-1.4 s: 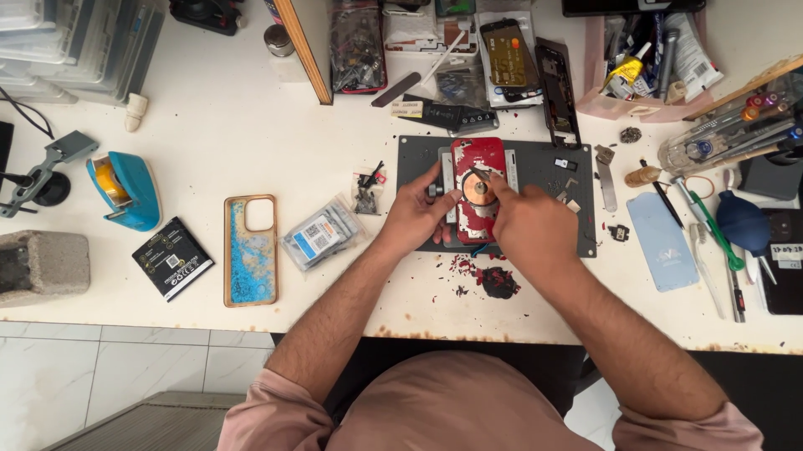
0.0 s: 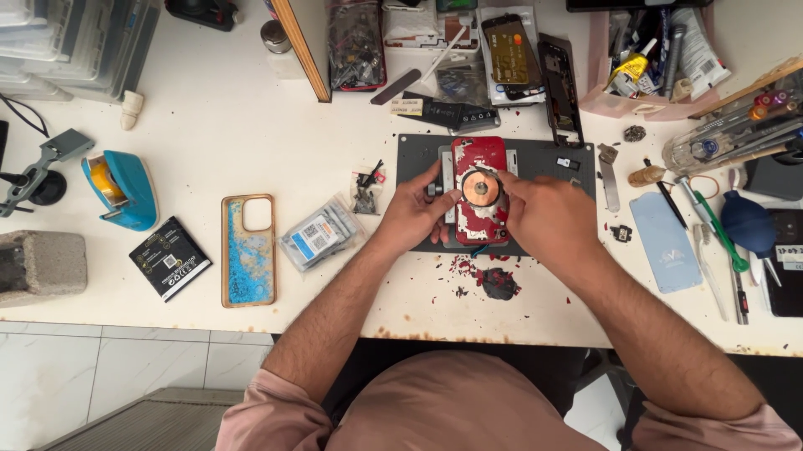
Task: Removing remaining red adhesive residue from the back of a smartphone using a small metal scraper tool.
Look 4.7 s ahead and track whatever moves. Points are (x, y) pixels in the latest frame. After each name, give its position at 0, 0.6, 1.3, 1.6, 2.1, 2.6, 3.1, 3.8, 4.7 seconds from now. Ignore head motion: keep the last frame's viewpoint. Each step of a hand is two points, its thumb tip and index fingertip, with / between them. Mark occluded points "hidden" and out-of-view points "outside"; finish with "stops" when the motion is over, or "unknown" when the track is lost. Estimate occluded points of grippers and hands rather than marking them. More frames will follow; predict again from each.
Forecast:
thin metal scraper: (499, 177) (507, 179) (495, 180) (499, 176) (498, 176) (496, 177) (499, 174) (501, 170) (520, 175)
right hand: (518, 191)/(501, 177) (516, 191)/(510, 176) (518, 203)/(499, 182) (522, 197)/(499, 178) (518, 195)/(496, 177) (518, 194)/(495, 175) (522, 187)/(499, 173) (520, 182)/(502, 168) (519, 180)/(509, 163)

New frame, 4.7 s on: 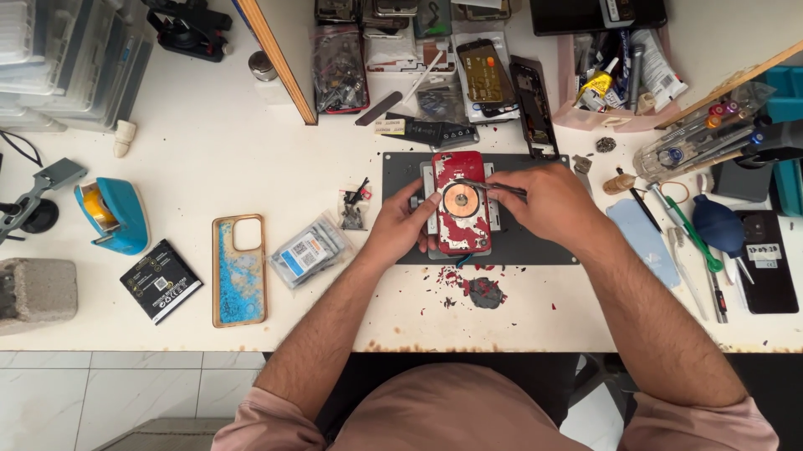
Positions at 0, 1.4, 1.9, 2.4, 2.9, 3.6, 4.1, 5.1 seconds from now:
thin metal scraper: (499, 188) (472, 189) (467, 185) (472, 186) (470, 189) (569, 233) (539, 254) (539, 254)
small wooden brush: (619, 184) (619, 184) (619, 184) (619, 184) (619, 184) (619, 184) (619, 184) (493, 177)
left hand: (436, 198)/(428, 182) (439, 202)/(428, 175) (438, 203)/(428, 176) (438, 203)/(426, 176) (438, 202)/(426, 176) (428, 199)/(422, 179) (426, 201)/(424, 182) (418, 195)/(424, 182)
right hand: (498, 193)/(488, 177) (497, 205)/(477, 194) (497, 197)/(479, 186) (497, 197)/(479, 185) (499, 199)/(477, 189) (585, 249)/(576, 239) (608, 202)/(641, 187) (486, 183)/(491, 164)

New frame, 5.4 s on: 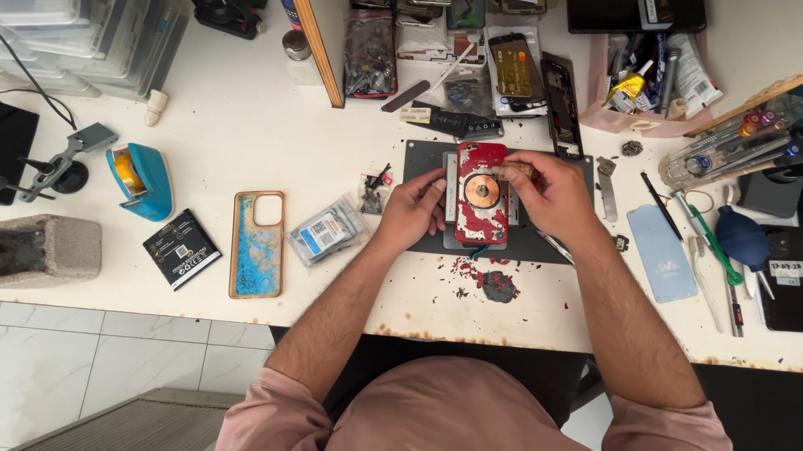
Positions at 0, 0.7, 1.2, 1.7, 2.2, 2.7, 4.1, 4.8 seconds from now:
thin metal scraper: (558, 248) (558, 248) (558, 248) (558, 248) (558, 248) (558, 248) (566, 254) (545, 198)
small wooden brush: (516, 170) (511, 169) (509, 168) (515, 170) (512, 169) (533, 164) (643, 185) (643, 185)
right hand: (506, 168)/(507, 158) (497, 165)/(496, 160) (494, 167)/(498, 157) (499, 166)/(502, 160) (497, 167)/(497, 161) (536, 168)/(542, 153) (583, 278)/(583, 262) (559, 220)/(551, 205)

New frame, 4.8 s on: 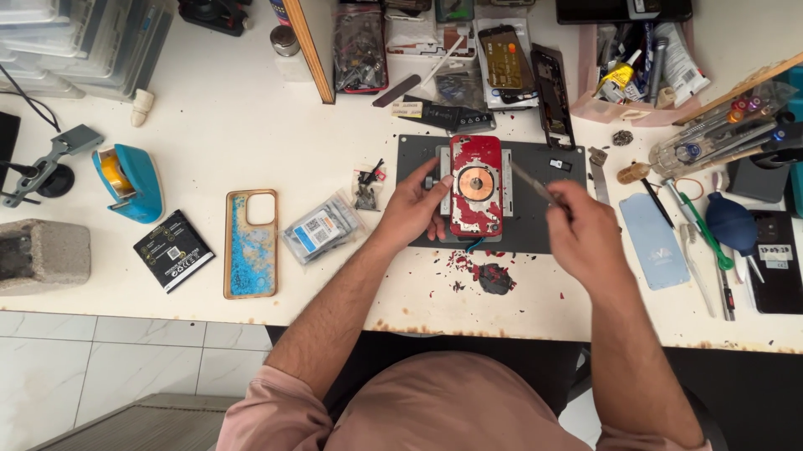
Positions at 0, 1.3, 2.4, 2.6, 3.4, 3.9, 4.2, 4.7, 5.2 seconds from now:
thin metal scraper: (540, 188) (493, 170) (492, 173) (495, 173) (503, 174) (497, 170) stops
right hand: (553, 210)/(545, 196) (514, 185)/(495, 172) (519, 197)/(492, 177) (515, 192)/(491, 175) (510, 180)/(496, 167) (515, 181)/(496, 171) (511, 186)/(495, 171) (510, 179)/(496, 168) (504, 181)/(490, 171)

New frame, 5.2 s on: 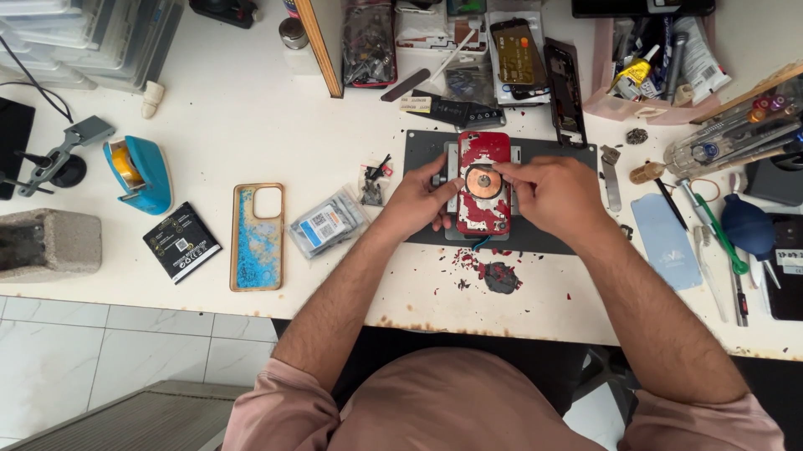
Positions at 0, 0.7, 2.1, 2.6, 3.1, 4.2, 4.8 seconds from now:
thin metal scraper: (499, 170) (500, 170) (539, 178) (532, 177) (543, 165) (495, 179) (491, 177)
left hand: (459, 182)/(449, 158) (458, 184)/(448, 158) (456, 178)/(451, 164) (459, 177)/(455, 169) (467, 200)/(456, 182) stops
right hand: (511, 179)/(498, 169) (512, 181)/(499, 172) (547, 187)/(541, 171) (539, 182)/(528, 185) (544, 173)/(544, 163) (519, 198)/(504, 185) (516, 191)/(502, 182)

